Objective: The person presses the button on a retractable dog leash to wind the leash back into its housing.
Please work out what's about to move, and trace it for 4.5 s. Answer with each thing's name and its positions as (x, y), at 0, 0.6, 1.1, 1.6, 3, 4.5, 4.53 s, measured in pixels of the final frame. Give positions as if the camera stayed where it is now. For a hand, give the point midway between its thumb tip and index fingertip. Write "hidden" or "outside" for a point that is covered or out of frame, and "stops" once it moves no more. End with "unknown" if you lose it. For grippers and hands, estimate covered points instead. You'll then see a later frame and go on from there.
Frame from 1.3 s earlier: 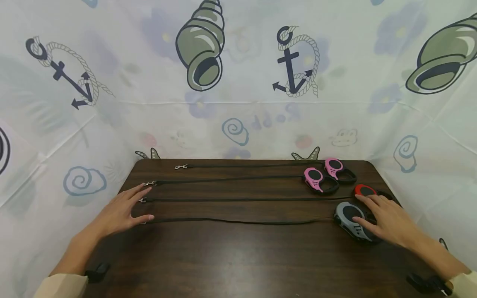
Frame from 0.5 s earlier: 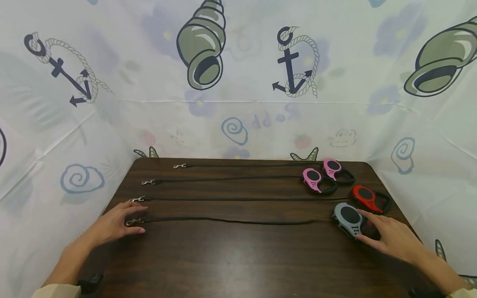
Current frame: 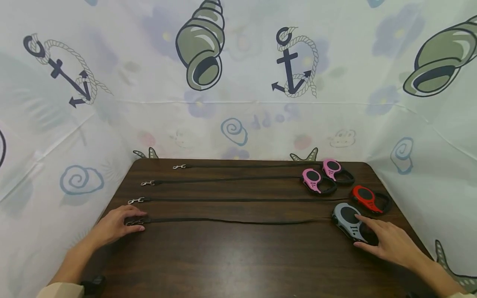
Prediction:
gray retractable dog leash: (354, 223) (354, 223) (354, 223) (354, 218) (358, 211) (360, 205) (360, 205)
left hand: (140, 222) (140, 223) (138, 222) (139, 221) (135, 217) (130, 204) (130, 204)
right hand: (349, 230) (349, 231) (350, 230) (349, 225) (351, 211) (359, 196) (360, 196)

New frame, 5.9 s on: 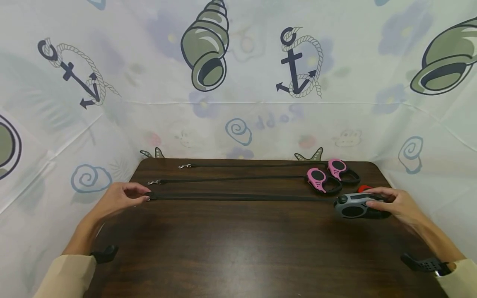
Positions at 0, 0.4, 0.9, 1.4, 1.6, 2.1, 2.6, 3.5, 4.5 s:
gray retractable dog leash: (361, 205) (355, 205) (352, 204) (346, 204) (343, 204) (336, 204) (330, 202) (316, 200) (299, 198)
left hand: (144, 196) (147, 195) (149, 192) (154, 192) (156, 191) (160, 191) (166, 192) (179, 193) (196, 195)
right hand: (359, 197) (354, 197) (348, 197) (342, 196) (339, 197) (333, 197) (327, 195) (313, 193) (296, 191)

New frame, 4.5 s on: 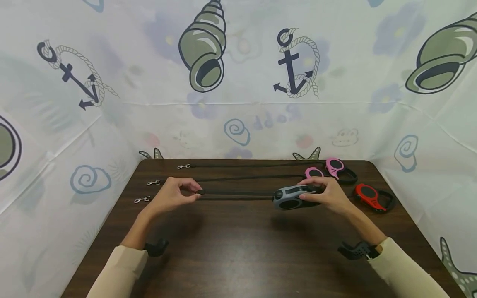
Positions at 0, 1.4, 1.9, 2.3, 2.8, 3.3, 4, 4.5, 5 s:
gray retractable dog leash: (297, 197) (275, 197) (270, 197) (268, 197) (269, 197) (276, 205) (281, 212) (283, 215) (283, 216)
left hand: (195, 194) (219, 196) (231, 197) (235, 197) (237, 199) (244, 206) (250, 209) (251, 209) (251, 213)
right hand: (294, 190) (272, 190) (266, 190) (265, 190) (264, 192) (270, 196) (277, 200) (280, 204) (280, 206)

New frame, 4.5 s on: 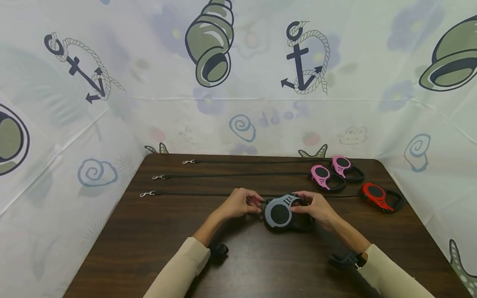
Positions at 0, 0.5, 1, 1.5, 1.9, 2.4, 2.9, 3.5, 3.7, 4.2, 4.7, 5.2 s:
left hand: (256, 207) (255, 210) (256, 210) (256, 209) (249, 204) (240, 200) (224, 198) (197, 194) (188, 192) (170, 191) (156, 192) (153, 193)
right hand: (285, 202) (285, 204) (288, 207) (290, 208) (301, 201) (312, 203) (324, 204) (346, 203) (354, 204) (366, 203) (371, 202) (372, 202)

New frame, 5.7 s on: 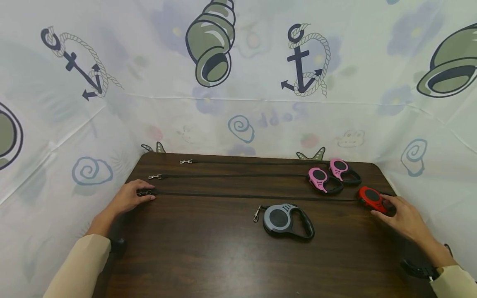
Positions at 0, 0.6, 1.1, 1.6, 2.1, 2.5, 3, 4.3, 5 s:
red retractable dog leash: (376, 200) (377, 200) (377, 200) (377, 200) (377, 200) (378, 199) (380, 199) (387, 204) (385, 202)
left hand: (149, 192) (149, 194) (148, 194) (147, 194) (147, 194) (145, 194) (142, 196) (132, 192) (129, 191)
right hand: (370, 205) (367, 208) (366, 207) (367, 206) (368, 205) (370, 203) (371, 198) (382, 197) (383, 193)

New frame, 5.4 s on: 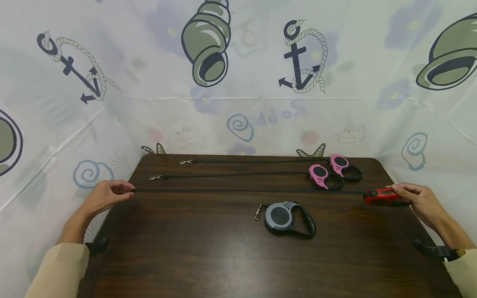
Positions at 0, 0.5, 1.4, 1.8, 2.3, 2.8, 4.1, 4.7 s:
red retractable dog leash: (387, 197) (385, 196) (376, 194) (369, 192) (363, 192) (358, 191) (343, 189) (332, 188)
left hand: (127, 192) (127, 191) (133, 189) (138, 189) (146, 188) (153, 187) (165, 185) (173, 184)
right hand: (383, 190) (380, 188) (368, 187) (361, 186) (355, 186) (349, 185) (334, 184) (324, 182)

